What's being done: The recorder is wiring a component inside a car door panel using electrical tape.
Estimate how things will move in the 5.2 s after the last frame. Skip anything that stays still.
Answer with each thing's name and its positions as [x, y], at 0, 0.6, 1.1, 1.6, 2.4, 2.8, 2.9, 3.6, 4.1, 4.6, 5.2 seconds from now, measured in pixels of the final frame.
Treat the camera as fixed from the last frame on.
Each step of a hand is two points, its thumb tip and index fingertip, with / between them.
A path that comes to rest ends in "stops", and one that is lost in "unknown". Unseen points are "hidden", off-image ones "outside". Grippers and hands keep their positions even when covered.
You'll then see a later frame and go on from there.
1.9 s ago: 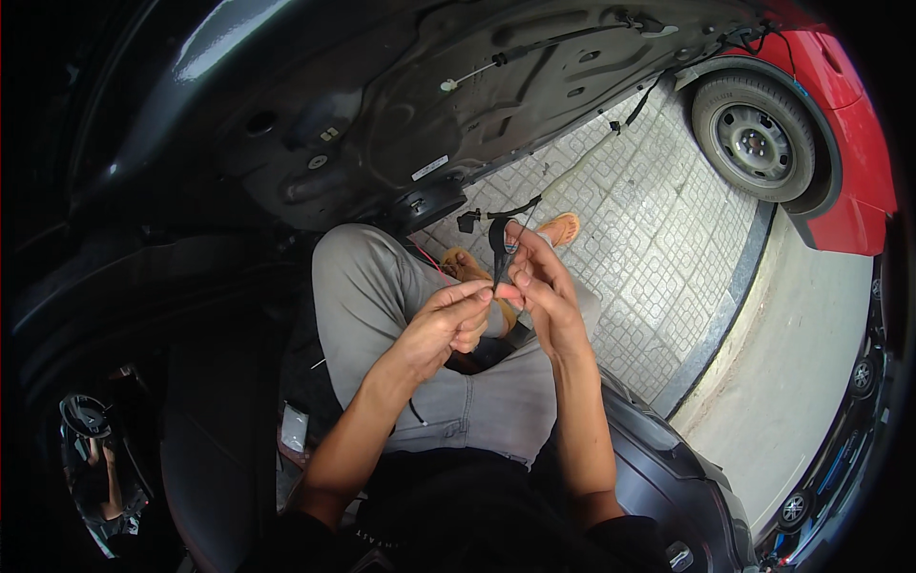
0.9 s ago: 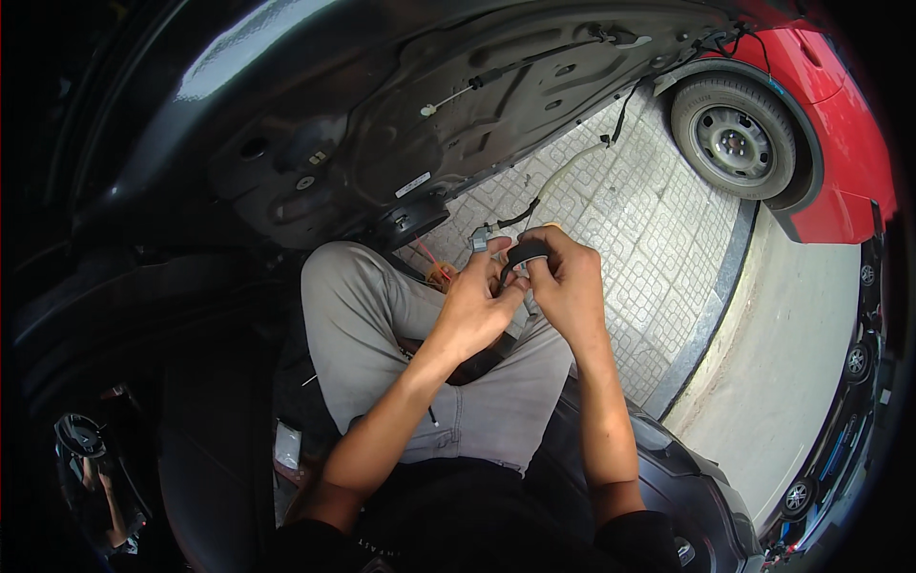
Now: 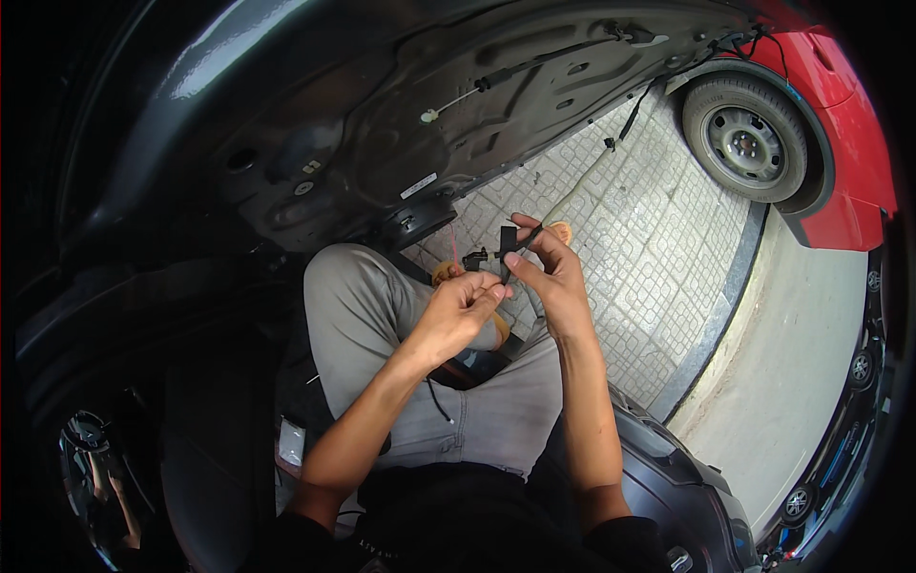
black electrical tape roll: [510, 241] [517, 241] [532, 240] [550, 272] [554, 257] [527, 255] [531, 239] [521, 226] [528, 241] [534, 256] [558, 247]
wiring harness with black connector: [537, 231] [531, 216] [539, 219] [550, 234] [538, 235] [554, 236] [549, 229] [537, 205] [552, 212] [544, 230] [543, 235]
left hand: [501, 285]/[504, 301] [476, 233]/[480, 245] [497, 256]/[501, 263] [521, 284]/[518, 295] [511, 265]/[522, 299] [518, 266]/[546, 279] [520, 261]/[541, 265] [529, 252]/[539, 247] [524, 241]/[536, 233] [515, 244]/[523, 243] [523, 261]/[523, 273]
right hand: [512, 256]/[514, 245] [525, 261]/[525, 249] [532, 243]/[534, 246] [560, 290]/[557, 269] [530, 256]/[532, 245] [540, 252]/[535, 236] [536, 244]/[543, 228] [544, 208]/[549, 207] [547, 220]/[563, 194] [526, 266]/[542, 253] [548, 258]/[555, 251]

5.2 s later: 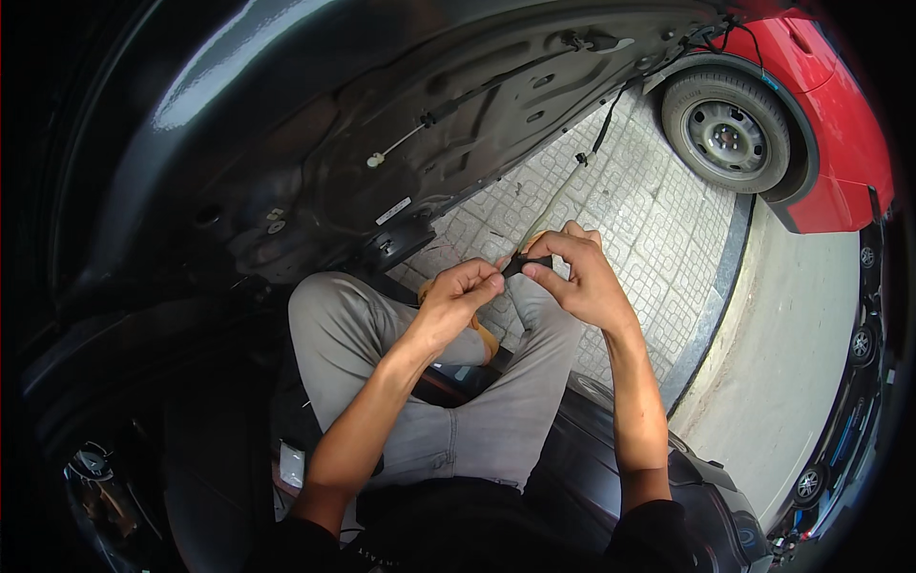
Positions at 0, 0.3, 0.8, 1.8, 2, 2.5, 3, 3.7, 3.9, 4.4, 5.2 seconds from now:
black electrical tape roll: [535, 264] [536, 262] [504, 263] [509, 240] [525, 240] [485, 224] [520, 205] [526, 259] [523, 271] [517, 283] [527, 283]
wiring harness with black connector: [520, 252] [504, 252] [531, 257] [508, 269] [520, 214] [512, 223] [496, 225] [509, 245] [515, 251] [536, 256] [546, 261]
left hand: [501, 279]/[502, 291] [492, 273]/[504, 293] [513, 290]/[530, 285] [508, 274]/[503, 296] [516, 269]/[525, 262] [504, 259]/[511, 246] [492, 242]/[498, 240] [488, 261]/[488, 248] [489, 261]/[496, 254] [497, 256]/[518, 259] [534, 273]/[531, 261]
right hand: [525, 275]/[532, 268] [510, 264]/[515, 260] [525, 263]/[526, 242] [530, 263]/[510, 239] [532, 231]/[531, 222] [498, 241]/[510, 219] [505, 226]/[522, 216] [515, 265]/[531, 262] [512, 276]/[524, 277] [525, 285]/[519, 293] [541, 282]/[548, 272]

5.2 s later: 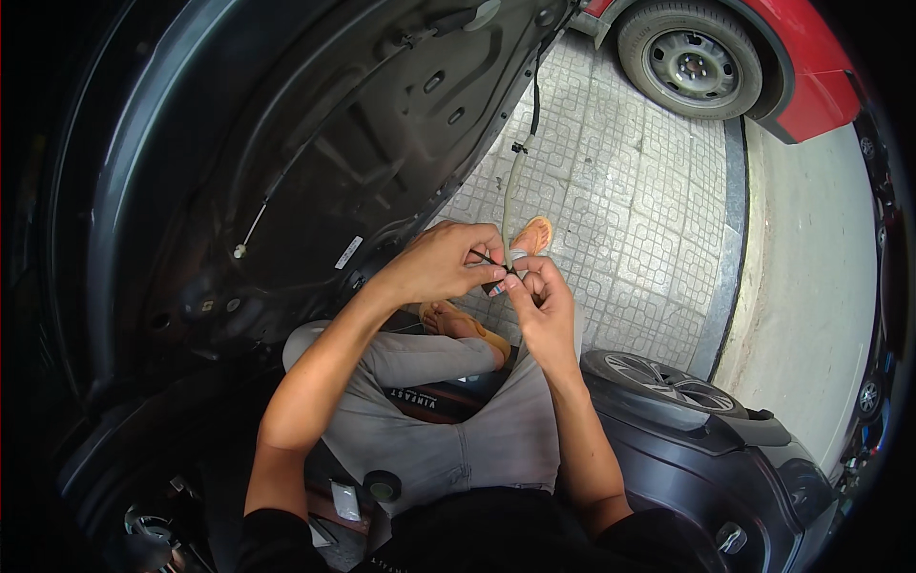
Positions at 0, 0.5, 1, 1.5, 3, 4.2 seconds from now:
black electrical tape roll: [497, 285] [532, 261] [553, 231] [565, 236] [559, 209] [540, 333]
wiring harness with black connector: [508, 258] [518, 259] [535, 247] [517, 197] [513, 125] [542, 157]
left hand: [497, 274]/[492, 263] [510, 272]/[514, 250] [532, 256]/[530, 242] [538, 240]/[530, 238] [557, 201]/[550, 194] [519, 186]/[520, 170]
right hand: [511, 280]/[516, 268] [533, 265]/[534, 275] [549, 236]/[549, 249] [562, 258]/[561, 257] [548, 211]/[546, 195] [541, 351]/[532, 330]

